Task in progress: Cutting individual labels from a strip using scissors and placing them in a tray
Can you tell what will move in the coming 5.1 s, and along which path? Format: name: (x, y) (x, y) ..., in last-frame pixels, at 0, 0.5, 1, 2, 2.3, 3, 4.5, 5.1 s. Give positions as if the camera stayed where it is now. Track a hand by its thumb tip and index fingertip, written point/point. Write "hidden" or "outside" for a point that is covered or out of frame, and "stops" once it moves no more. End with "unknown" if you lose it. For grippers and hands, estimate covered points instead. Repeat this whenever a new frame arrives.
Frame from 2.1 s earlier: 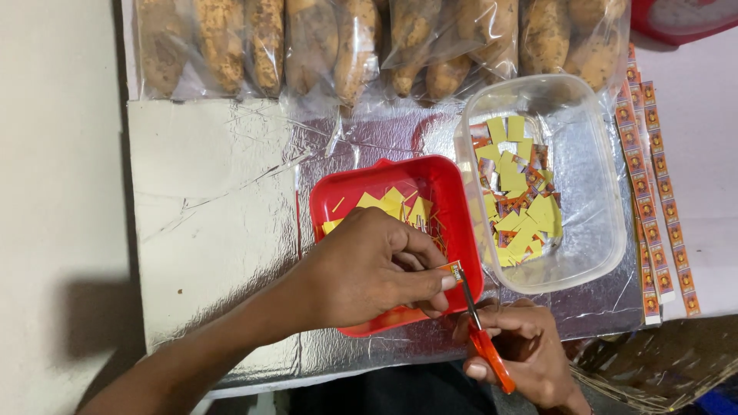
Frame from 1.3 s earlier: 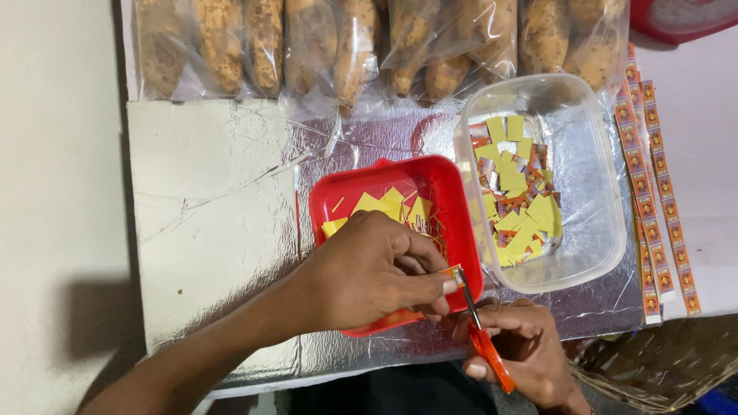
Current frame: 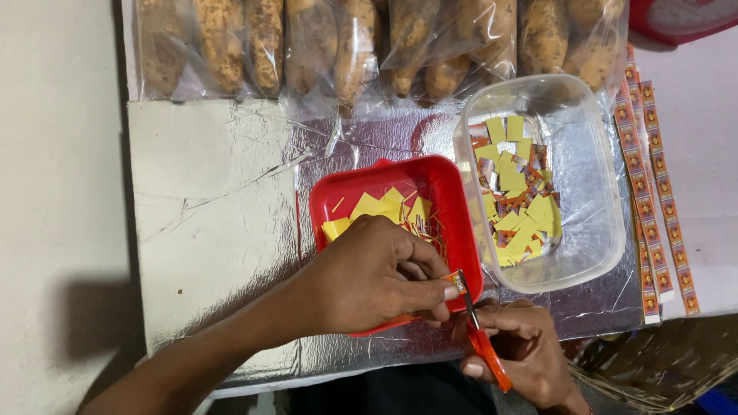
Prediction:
orange-handled scissors: (480, 337) (480, 335) (483, 329) (549, 338) (563, 331) (579, 327) (562, 320) (570, 324)
short orange label strip: (453, 282) (454, 283) (451, 275) (473, 243) (518, 253) (608, 248) (590, 248) (595, 251)
left hand: (458, 297)/(447, 305) (459, 300)/(452, 307) (452, 286)/(446, 293) (471, 258)/(490, 236) (513, 282)/(538, 249) (585, 268)/(641, 249) (570, 262)/(625, 249) (572, 268)/(630, 255)
right hand: (459, 363)/(451, 342) (460, 365)/(452, 341) (464, 360)/(462, 343) (535, 371)/(519, 346) (548, 360)/(534, 340) (575, 360)/(550, 333) (545, 347)/(532, 326) (557, 351)/(543, 329)

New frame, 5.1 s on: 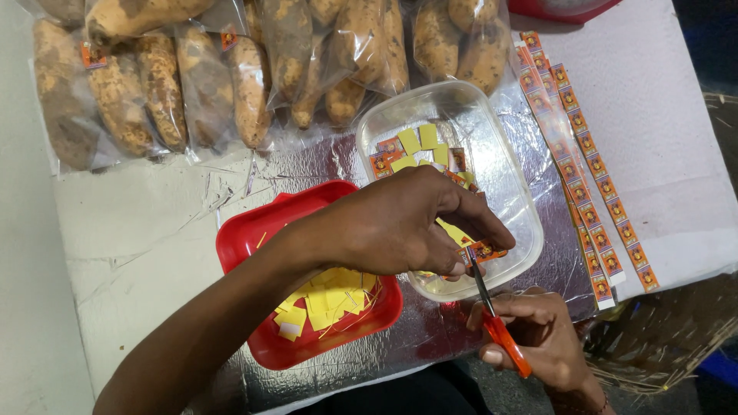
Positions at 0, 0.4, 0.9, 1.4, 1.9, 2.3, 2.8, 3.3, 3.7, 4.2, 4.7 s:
orange-handled scissors: (494, 323) (492, 322) (493, 321) (492, 320) (494, 322) (492, 321) (493, 321) (491, 320) (501, 318) (505, 316) (503, 311)
short orange label strip: (477, 251) (476, 252) (476, 252) (477, 256) (477, 257) (478, 258) (479, 259) (478, 261) (458, 249) (453, 247) (423, 235)
left hand: (459, 272)/(510, 250) (459, 270)/(507, 249) (460, 271)/(508, 248) (458, 275)/(510, 254) (462, 278)/(509, 252) (462, 279)/(512, 256) (462, 279)/(512, 256) (463, 280)/(514, 260) (462, 272)/(499, 237) (437, 252)/(489, 227) (426, 245)/(444, 215)
right hand: (479, 353)/(472, 332) (477, 350)/(471, 331) (480, 352)/(472, 330) (478, 351)/(471, 329) (480, 351)/(473, 329) (478, 350)/(470, 327) (480, 349)/(471, 328) (476, 349)/(467, 326) (487, 352)/(481, 333) (491, 346)/(479, 325) (488, 341)/(479, 318)

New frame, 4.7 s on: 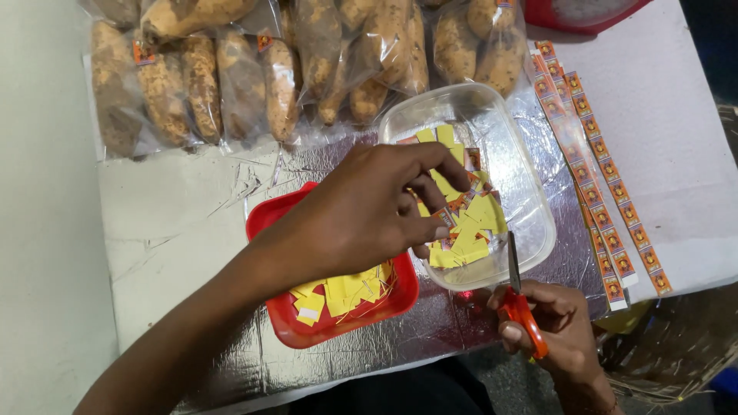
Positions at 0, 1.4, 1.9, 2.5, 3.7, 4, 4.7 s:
orange-handled scissors: (517, 302) (419, 334) (425, 335) (424, 336) stops
short orange label strip: (444, 218) (364, 272) (364, 275) (364, 277) (370, 282) (370, 284) (373, 288)
left hand: (446, 227)/(464, 199) (368, 285)/(370, 291) (365, 287)/(369, 296) (367, 289)/(364, 303) (371, 293)/(374, 302) (372, 295)/(372, 308) (375, 300)/(372, 313)
right hand: (502, 330)/(493, 310) (403, 363)/(403, 346) (409, 367)/(405, 341) (405, 368)/(410, 349) (399, 366)/(406, 355) (400, 368)/(408, 354) (399, 367)/(402, 347)

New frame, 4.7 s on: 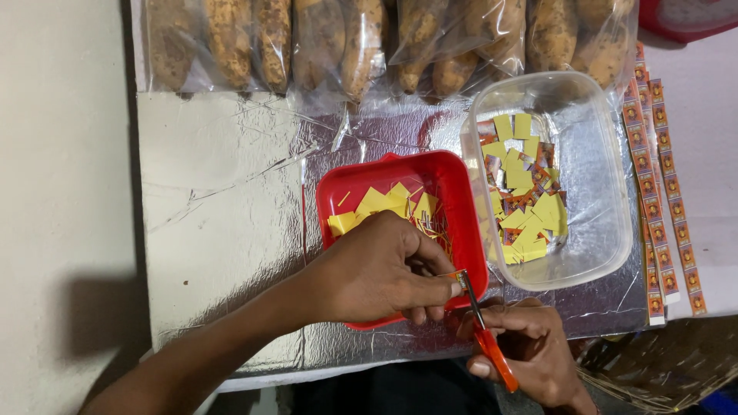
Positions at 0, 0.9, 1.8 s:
short orange label strip: (453, 279) (455, 282) (460, 232)
left hand: (455, 292)/(449, 305) (461, 294)/(451, 312) (464, 247)/(464, 265)

